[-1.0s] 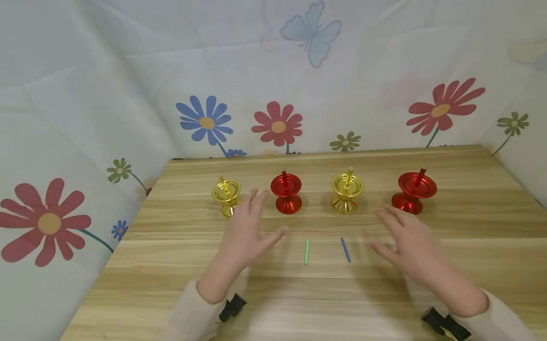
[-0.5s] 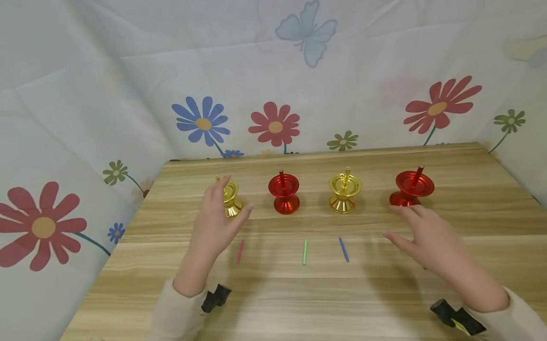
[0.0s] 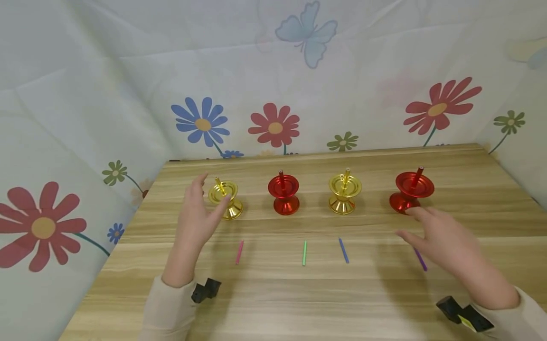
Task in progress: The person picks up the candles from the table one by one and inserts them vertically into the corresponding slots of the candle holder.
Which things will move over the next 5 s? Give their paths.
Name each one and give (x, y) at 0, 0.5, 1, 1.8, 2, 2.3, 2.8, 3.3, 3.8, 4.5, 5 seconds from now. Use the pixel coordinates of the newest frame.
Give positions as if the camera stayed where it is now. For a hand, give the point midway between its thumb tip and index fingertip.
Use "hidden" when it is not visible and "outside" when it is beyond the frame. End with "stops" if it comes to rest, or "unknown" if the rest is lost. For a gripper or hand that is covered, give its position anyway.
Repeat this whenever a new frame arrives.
purple candle: (420, 259) (420, 259) (420, 259) (422, 261) (421, 262) (422, 262) (424, 262) (412, 246) (411, 245) (403, 237) (393, 230)
left hand: (214, 185) (203, 187) (205, 190) (208, 195) stops
right hand: (391, 222) (400, 229) (402, 235) (407, 250) (410, 252) (412, 253) (414, 255) (407, 249) (404, 248) (394, 240) (385, 234)

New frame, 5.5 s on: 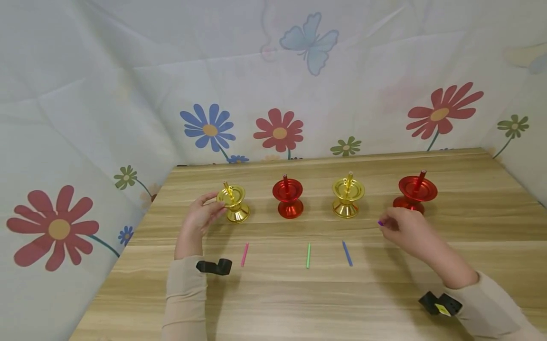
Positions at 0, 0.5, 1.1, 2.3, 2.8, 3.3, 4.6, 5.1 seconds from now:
purple candle: (381, 223) (373, 210) (359, 203) (317, 189) (292, 182) (276, 178) (241, 170) (228, 175)
right hand: (372, 226) (365, 213) (350, 207) (308, 192) (286, 185) (269, 182) (234, 174) (221, 171)

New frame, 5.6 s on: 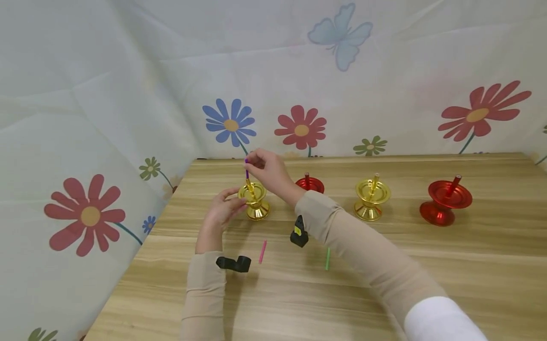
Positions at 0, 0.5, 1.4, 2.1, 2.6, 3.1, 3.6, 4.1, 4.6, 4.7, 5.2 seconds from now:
left hand: (238, 193) (238, 193) (238, 192) (239, 193) (239, 192) (239, 192) (238, 193) (219, 187) (225, 181) (228, 181) (252, 183)
right hand: (241, 165) (240, 165) (236, 168) (238, 168) (238, 169) (238, 169) (242, 168) (259, 162) (284, 163) (289, 163) (312, 173)

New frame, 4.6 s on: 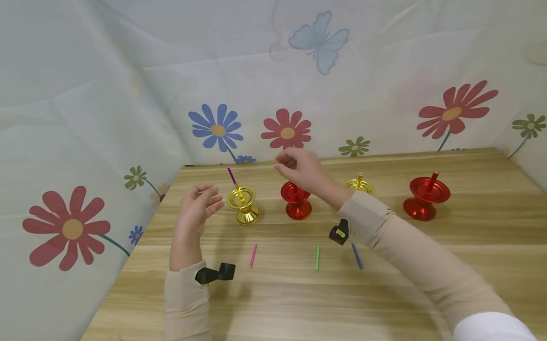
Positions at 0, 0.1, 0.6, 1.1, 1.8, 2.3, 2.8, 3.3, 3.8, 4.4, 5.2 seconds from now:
blue candle: (357, 256) (357, 256) (357, 256) (357, 256) (357, 256) (357, 256) (359, 258) (363, 255) (357, 247) (356, 247) (350, 234)
left hand: (212, 187) (215, 186) (240, 186) (260, 186) (269, 186) (278, 187) stops
right hand: (271, 165) (275, 166) (297, 175) (321, 190) (337, 223) (344, 239) (347, 245) (353, 246) (356, 246) (354, 247) (346, 235)

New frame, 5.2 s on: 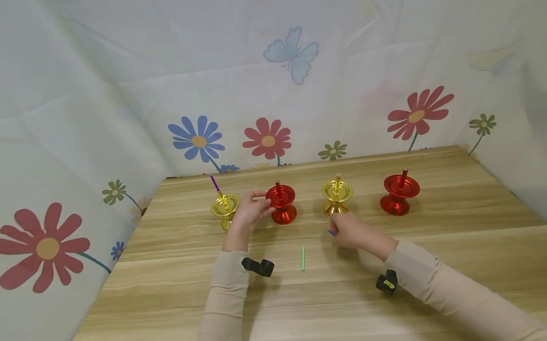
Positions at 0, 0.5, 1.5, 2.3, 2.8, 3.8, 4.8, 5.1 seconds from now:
blue candle: (332, 233) (326, 219) (306, 200) (294, 183) (285, 174) (278, 168) stops
right hand: (329, 234) (322, 222) (302, 205) (287, 188) (278, 178) (272, 169) stops

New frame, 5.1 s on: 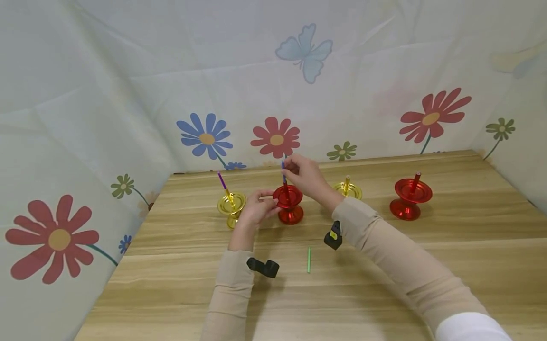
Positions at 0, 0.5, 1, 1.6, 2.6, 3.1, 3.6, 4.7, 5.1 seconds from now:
left hand: (270, 195) (270, 197) (271, 197) (266, 194) (292, 212) (300, 232) (303, 251) (299, 258) (301, 258)
right hand: (277, 170) (277, 175) (277, 175) (281, 174) (336, 173) (353, 177) (354, 184) (349, 193) (350, 193)

